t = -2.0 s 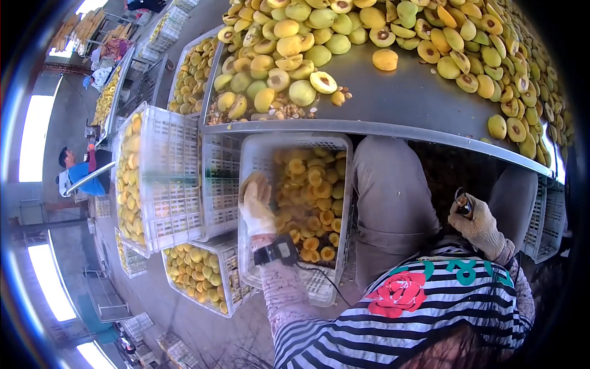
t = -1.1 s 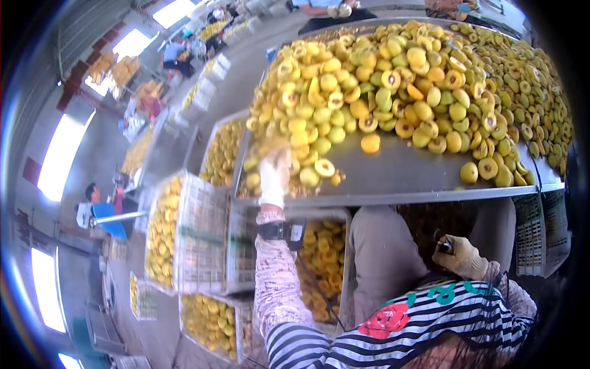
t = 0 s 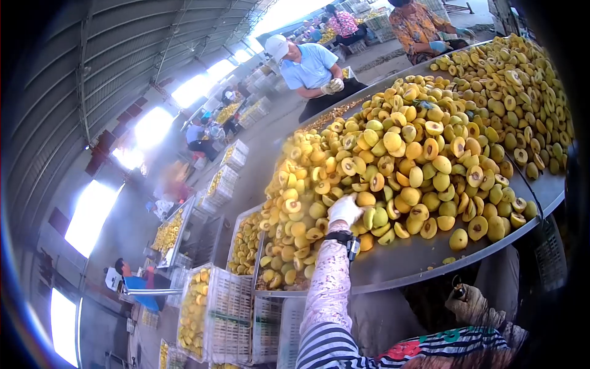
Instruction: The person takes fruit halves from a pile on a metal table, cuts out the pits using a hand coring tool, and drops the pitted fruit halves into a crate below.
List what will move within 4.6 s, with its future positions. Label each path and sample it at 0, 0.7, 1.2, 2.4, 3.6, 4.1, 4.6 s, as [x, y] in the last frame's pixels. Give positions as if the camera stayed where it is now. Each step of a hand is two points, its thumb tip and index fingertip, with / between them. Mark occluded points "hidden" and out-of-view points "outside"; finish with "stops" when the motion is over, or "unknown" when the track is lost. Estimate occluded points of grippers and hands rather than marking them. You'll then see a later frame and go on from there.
metal loop coring tool: [458, 291] [451, 299] [446, 290] [422, 291] [426, 297] [424, 302] [416, 312]
yellow peach half: hidden hidden hidden [411, 301] [418, 290] stops
left hand: [372, 207]/[356, 195] [327, 252]/[327, 245] [375, 264]/[371, 250] [413, 306]/[410, 285] [407, 273]/[419, 266] [416, 279]/[425, 267] [406, 269]/[416, 259]
right hand: [449, 305]/[453, 304] [443, 314]/[447, 314] [439, 303]/[442, 302] [412, 299]/[415, 294] [420, 305]/[426, 315] [420, 309]/[424, 319] [429, 304]/[435, 329]

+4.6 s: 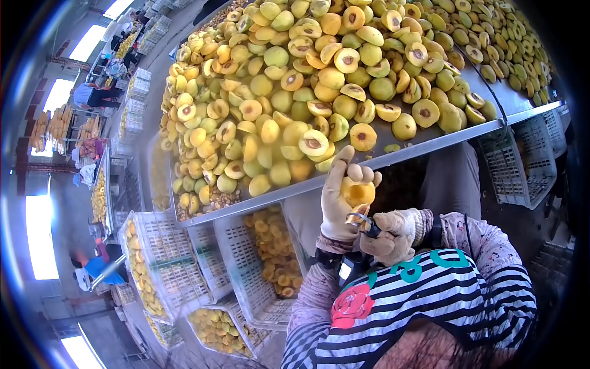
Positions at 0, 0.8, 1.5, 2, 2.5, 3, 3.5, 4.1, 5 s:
metal loop coring tool: [365, 224] [398, 191] [353, 211] [363, 215] [378, 206] [386, 195] [402, 176] [363, 214] [355, 209]
pale green peach half: [313, 143] [307, 129] [339, 206] [352, 205] [369, 190] hidden hidden hidden hidden
yellow-green peach half: hidden [321, 151] [321, 151] [321, 151] [321, 151] [321, 151] [332, 160] [338, 205] [341, 202]
left hand: [337, 162]/[349, 147] [329, 147]/[321, 136] [304, 188]/[344, 181] [335, 191]/[342, 172] [364, 159]/[382, 155] [306, 189]/[299, 182] [349, 163]/[331, 141] [329, 206]/[329, 178] [312, 192]/[334, 177]
right hand: [382, 213]/[395, 246] [398, 206]/[403, 221] [346, 228]/[347, 221] [365, 226]/[376, 244] [386, 198]/[398, 229] [390, 199]/[400, 225] [399, 188]/[402, 209] [360, 229]/[366, 231] [350, 225]/[352, 218]

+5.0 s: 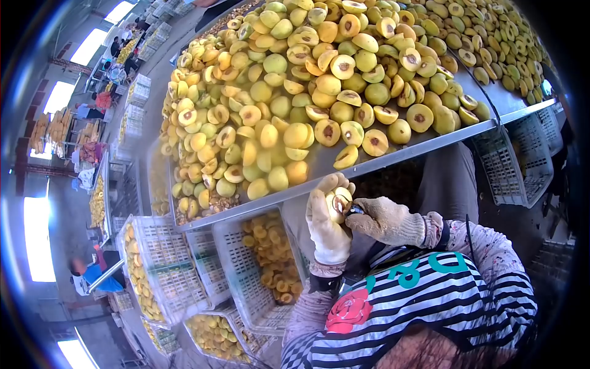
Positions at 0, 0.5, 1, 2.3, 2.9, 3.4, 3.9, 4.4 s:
metal loop coring tool: [352, 208] [359, 208] [362, 216] [376, 209] [399, 208] [404, 185] [397, 194] [374, 211]
yellow-green peach half: [338, 202] [350, 200] [352, 201] [366, 190] [381, 194] [385, 180] [350, 212] hidden
left hand: [310, 191]/[331, 177] [337, 183]/[345, 167] [337, 188]/[334, 162] [366, 165]/[383, 149] [373, 159]/[384, 147] [381, 167]/[381, 150] [338, 184]/[350, 170] [308, 172]/[288, 165]
right hand: [348, 223]/[350, 218] [357, 225]/[353, 218] [363, 224]/[372, 238] [383, 203]/[391, 231] [414, 201]/[421, 235] [400, 198]/[399, 193] [404, 209]/[401, 197] [372, 231]/[374, 218]

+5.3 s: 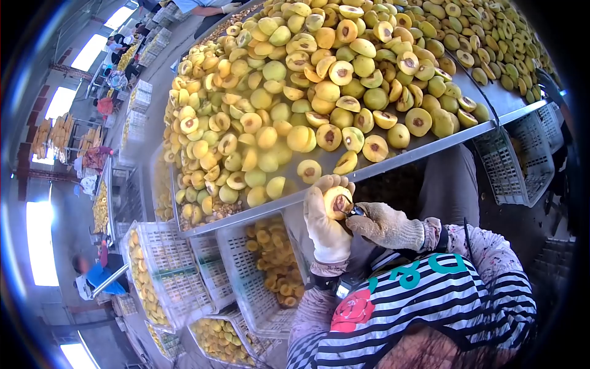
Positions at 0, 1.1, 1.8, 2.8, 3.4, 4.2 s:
metal loop coring tool: [354, 210] [370, 191] [357, 218] [363, 219] stops
orange peach half: [337, 202] hidden [337, 213] [354, 210] [351, 209] [358, 209]
left hand: [308, 190]/[330, 181] [361, 194]/[365, 180] [318, 203]/[335, 190] [337, 195]/[352, 182] [330, 210]/[342, 186] [353, 190]/[360, 171]
right hand: [347, 224]/[347, 222] [368, 208]/[369, 202] [353, 233]/[354, 223] [355, 237]/[355, 226] [351, 235]/[350, 223] [358, 236]/[355, 229]

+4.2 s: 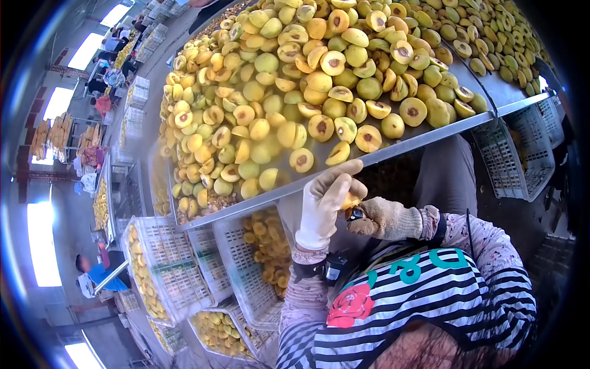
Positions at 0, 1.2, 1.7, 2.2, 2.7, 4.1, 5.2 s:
metal loop coring tool: [354, 213] [395, 173] [388, 195] [342, 206] [338, 206] [372, 203] [347, 199]
yellow peach half: [301, 161] [301, 161] [308, 156] [324, 198] [324, 198] [360, 183] hidden
yellow-green peach half: [269, 179] [269, 179] [269, 179] [269, 179] [269, 179] [269, 179] [328, 190]
left hand: [342, 181]/[351, 162] [327, 182]/[321, 158] [315, 154]/[301, 146] [311, 187]/[323, 178] [299, 186]/[315, 172] [346, 158]/[360, 140] [308, 187]/[321, 169]
right hand: [349, 228]/[347, 221] [393, 184]/[399, 202] [386, 210]/[392, 221] [337, 218]/[344, 226] [333, 218]/[339, 226] [384, 193]/[398, 225] [346, 214]/[351, 221]

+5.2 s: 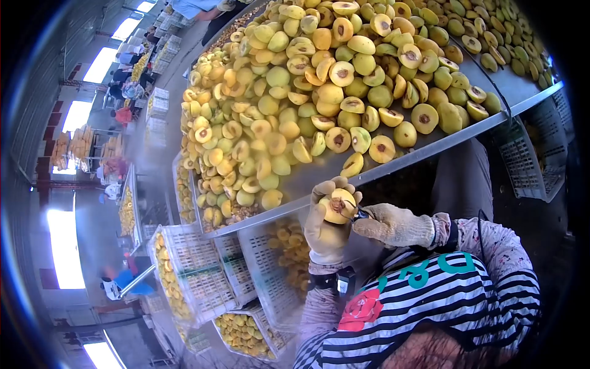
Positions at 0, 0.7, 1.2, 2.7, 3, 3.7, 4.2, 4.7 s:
metal loop coring tool: [358, 213] [349, 221] [360, 213] [362, 224] [358, 225] [375, 228] [389, 207] [380, 220]
yellow-green peach half: [338, 206] [335, 214] [345, 212] [353, 214] [353, 212] [367, 203] [298, 249] hidden
yellow peach half: [271, 199] [271, 199] [271, 199] [271, 199] [271, 199] [271, 199] [271, 199] [302, 202]
left hand: [319, 204]/[332, 186] [313, 206]/[332, 204] [324, 203]/[339, 190] [346, 196]/[356, 187] [352, 192]/[367, 185] [356, 177]/[373, 170] [283, 216]/[280, 210] [286, 211]/[292, 184]
right hand: [355, 228]/[363, 233] [339, 234]/[341, 223] [350, 229]/[354, 221] [354, 239]/[361, 237] [359, 229]/[376, 246] [373, 240]/[394, 251] [390, 223]/[401, 230] [378, 233]/[388, 239]

